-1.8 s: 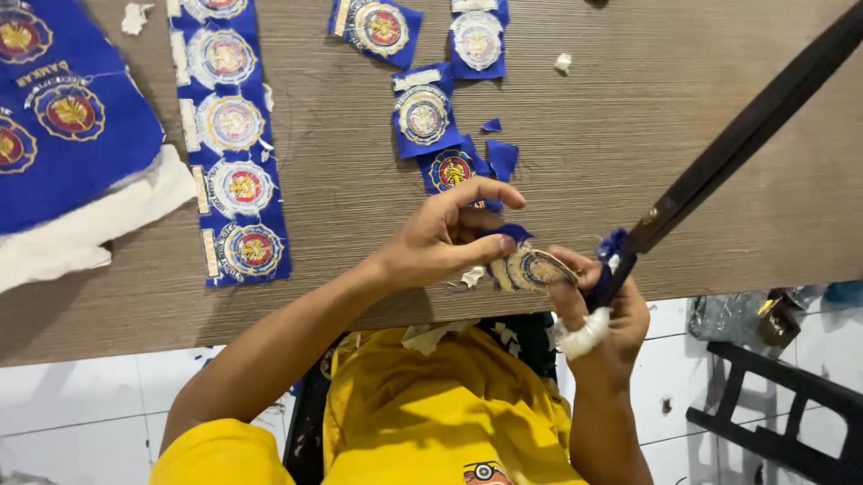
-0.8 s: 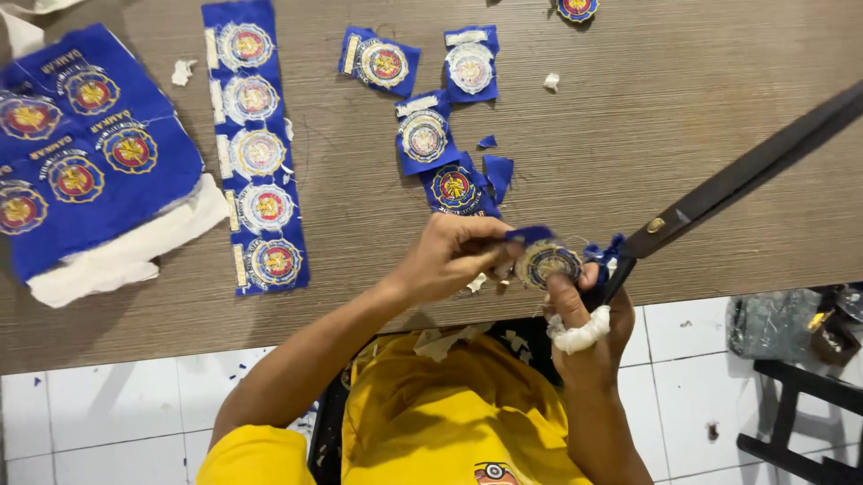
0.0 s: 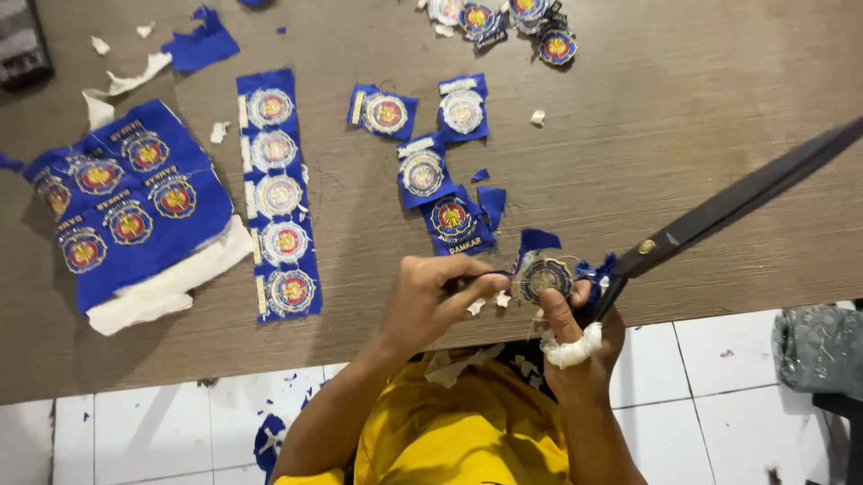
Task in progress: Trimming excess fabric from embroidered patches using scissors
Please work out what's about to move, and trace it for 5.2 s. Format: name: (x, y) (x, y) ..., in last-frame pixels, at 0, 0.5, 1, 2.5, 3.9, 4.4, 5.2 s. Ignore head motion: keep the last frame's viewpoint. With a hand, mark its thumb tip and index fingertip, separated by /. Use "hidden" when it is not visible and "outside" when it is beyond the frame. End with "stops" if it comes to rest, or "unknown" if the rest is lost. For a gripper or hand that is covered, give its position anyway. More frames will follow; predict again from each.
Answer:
large black scissors: (670, 234) (655, 243) (639, 241) (535, 355) (542, 345) stops
blue embroidered DAMKAR patch: (542, 276) (525, 278) (513, 267) (475, 289) (470, 307) (466, 309) (482, 316)
left hand: (502, 283)/(498, 282) (499, 286)/(488, 249) (507, 300)/(506, 291) (478, 289)/(453, 274) (475, 306)/(452, 276) (476, 307)/(454, 276) (493, 315)/(478, 289)
right hand: (549, 295)/(576, 301) (530, 302)/(554, 309) (518, 301)/(537, 306) (579, 461)/(556, 448) (556, 437)/(571, 456) (565, 448)/(578, 460) (583, 474)/(566, 454)

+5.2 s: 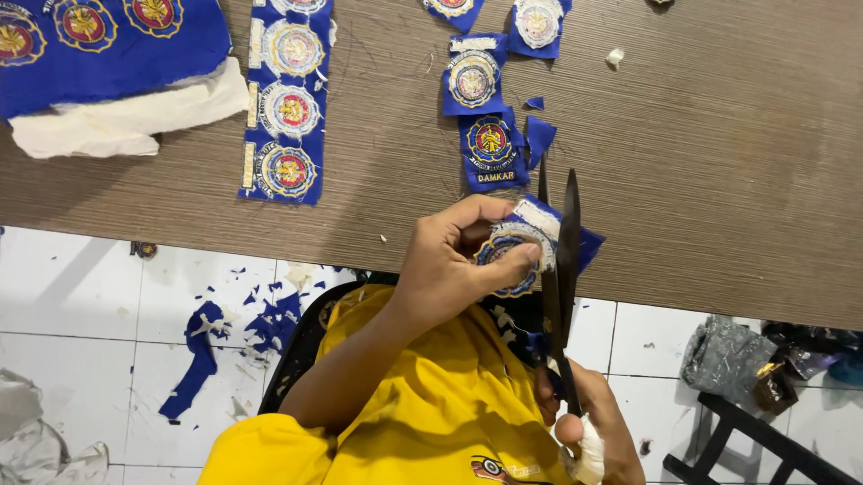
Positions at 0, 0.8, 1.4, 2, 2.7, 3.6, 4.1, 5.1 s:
large black scissors: (560, 303) (559, 305) (552, 300) (561, 302) (541, 304) (724, 263) (696, 294) (669, 236)
blue embroidered DAMKAR patch: (519, 251) (513, 252) (515, 243) (532, 262) (548, 276) (569, 268) (540, 278) (504, 270)
left hand: (533, 253)/(523, 221) (529, 259)/(527, 217) (519, 253)/(521, 215) (512, 228)/(522, 216) (526, 248)/(522, 230) (536, 263)/(531, 221) (533, 266)/(518, 230) (517, 257)/(514, 248)
right hand: (586, 429)/(548, 404) (577, 419)/(556, 408) (567, 421)/(543, 403) (577, 414)/(541, 400) (506, 381)/(522, 362) (575, 302)/(601, 299) (530, 312)/(558, 328) (566, 358)/(563, 323)

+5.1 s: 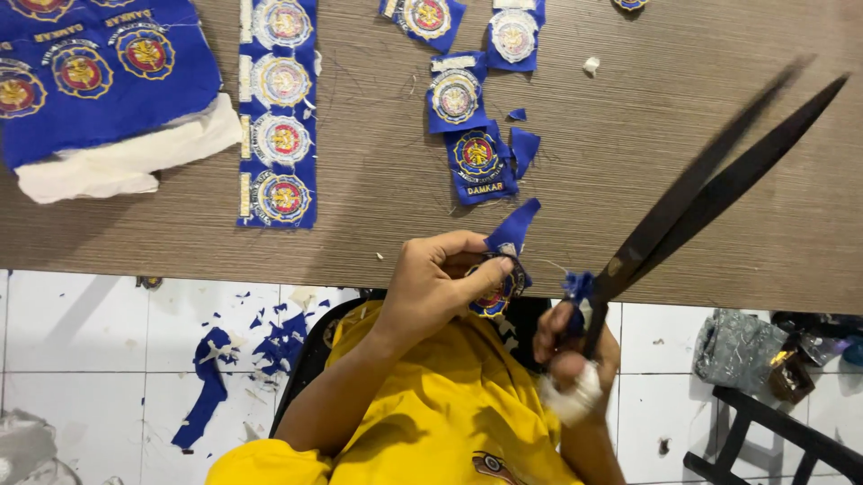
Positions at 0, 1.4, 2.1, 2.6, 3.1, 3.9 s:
large black scissors: (654, 236) (563, 332) (558, 329) (554, 329) (558, 324) (561, 325)
blue embroidered DAMKAR patch: (498, 280) (496, 281) (507, 289) (501, 294) (507, 304) (507, 305)
left hand: (508, 267)/(506, 258) (514, 267)/(481, 213) (520, 263)/(506, 268) (520, 269)/(494, 273) (525, 278)/(489, 287) (527, 278)/(495, 287)
right hand: (564, 362)/(560, 328) (589, 426)/(593, 424) (600, 442)/(563, 416) (595, 441)/(554, 412) (586, 438)/(554, 404) (569, 417)/(576, 420)

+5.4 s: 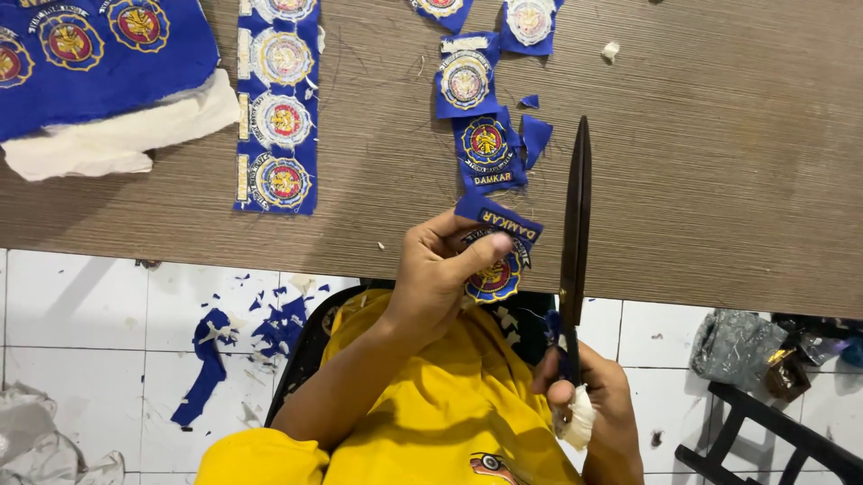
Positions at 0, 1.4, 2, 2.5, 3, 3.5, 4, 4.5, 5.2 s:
large black scissors: (572, 276) (552, 313) (541, 283) (541, 278) (534, 279) (540, 269) (588, 234) (627, 231) (635, 215)
blue embroidered DAMKAR patch: (495, 256) (500, 234) (505, 252) (503, 266) (498, 267) (502, 257) (540, 273) (559, 293) (520, 293)
left hand: (505, 241)/(504, 221) (508, 217)/(505, 208) (519, 223)/(510, 221) (524, 229)/(515, 232) (520, 227)/(514, 227) (519, 228)/(514, 217) (558, 275)/(554, 249) (566, 283)/(568, 276) (545, 269)/(522, 212)
right hand: (556, 388)/(545, 380) (579, 421)/(535, 363) (581, 406)/(545, 383) (584, 408)/(534, 379) (586, 373)/(538, 376) (523, 368)/(541, 376) (541, 313)/(554, 345) (535, 306)/(562, 279) (561, 314)/(554, 289)

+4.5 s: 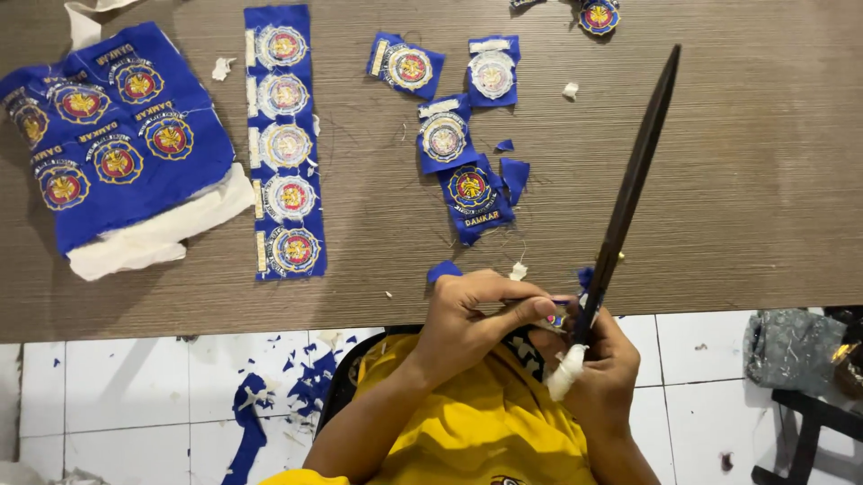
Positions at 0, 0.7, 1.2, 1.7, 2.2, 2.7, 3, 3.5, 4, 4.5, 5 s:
large black scissors: (611, 249) (611, 234) (658, 239) (636, 253) (557, 338) (549, 333) (549, 335) (549, 335) (548, 330) (548, 324) (550, 313)
blue embroidered DAMKAR patch: (553, 317) (514, 321) (526, 314) (486, 275) (475, 261) (475, 269) stops
left hand: (548, 307)/(551, 300) (532, 296)/(505, 246) (507, 338)/(540, 302) (520, 287)/(509, 254) (512, 267)/(483, 259) (514, 278)/(491, 268) (514, 280)/(491, 268) (512, 280)/(494, 271) (503, 264)/(499, 276) (508, 269)/(507, 287) (509, 272)/(508, 280)
right hand: (537, 332)/(559, 302) (558, 336)/(550, 313) (556, 324)/(567, 320) (603, 317)/(574, 339) (600, 438)/(572, 433) (607, 448)/(579, 432) (601, 443)/(582, 434) (573, 436)/(577, 435) (580, 433)/(584, 432) (569, 420)/(575, 422) (564, 413)/(578, 421)

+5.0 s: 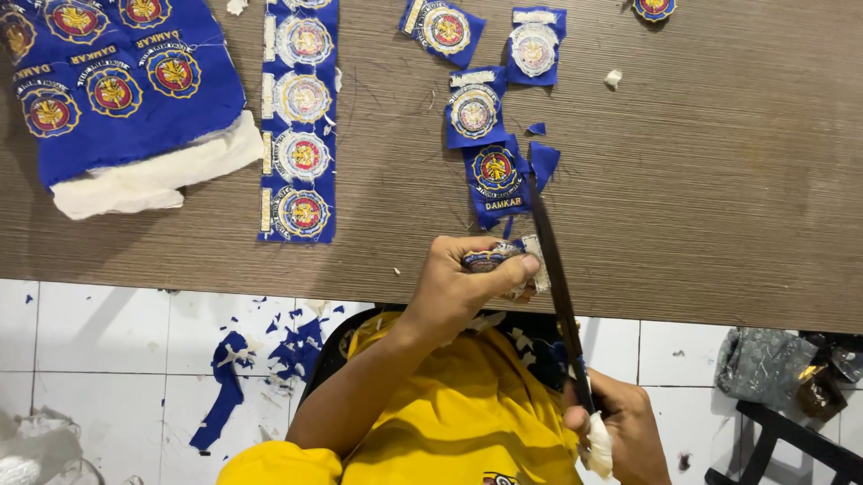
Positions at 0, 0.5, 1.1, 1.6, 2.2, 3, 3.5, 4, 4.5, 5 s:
large black scissors: (564, 310) (599, 299) (579, 303) (565, 302) (565, 302) (560, 331) (549, 317) stops
blue embroidered DAMKAR patch: (503, 259) (516, 245) (532, 227) (519, 207) (513, 237) (500, 246) (500, 256) stops
left hand: (535, 263)/(532, 272) (511, 236)/(539, 238) (508, 225)/(546, 230) (508, 234)/(495, 197) (517, 249)/(501, 216) (525, 254)/(510, 245) (521, 262)/(519, 253) (521, 263)/(522, 256) (524, 257)/(510, 271) (526, 262)/(508, 274)
right hand: (570, 413)/(577, 420) (585, 386)/(581, 402) (579, 394)/(570, 402) (566, 390)/(556, 403) (580, 402)/(543, 393) (589, 442)/(547, 417) (592, 440)/(560, 414) (590, 429)/(567, 416) (592, 441)/(567, 421) (599, 437)/(563, 418)

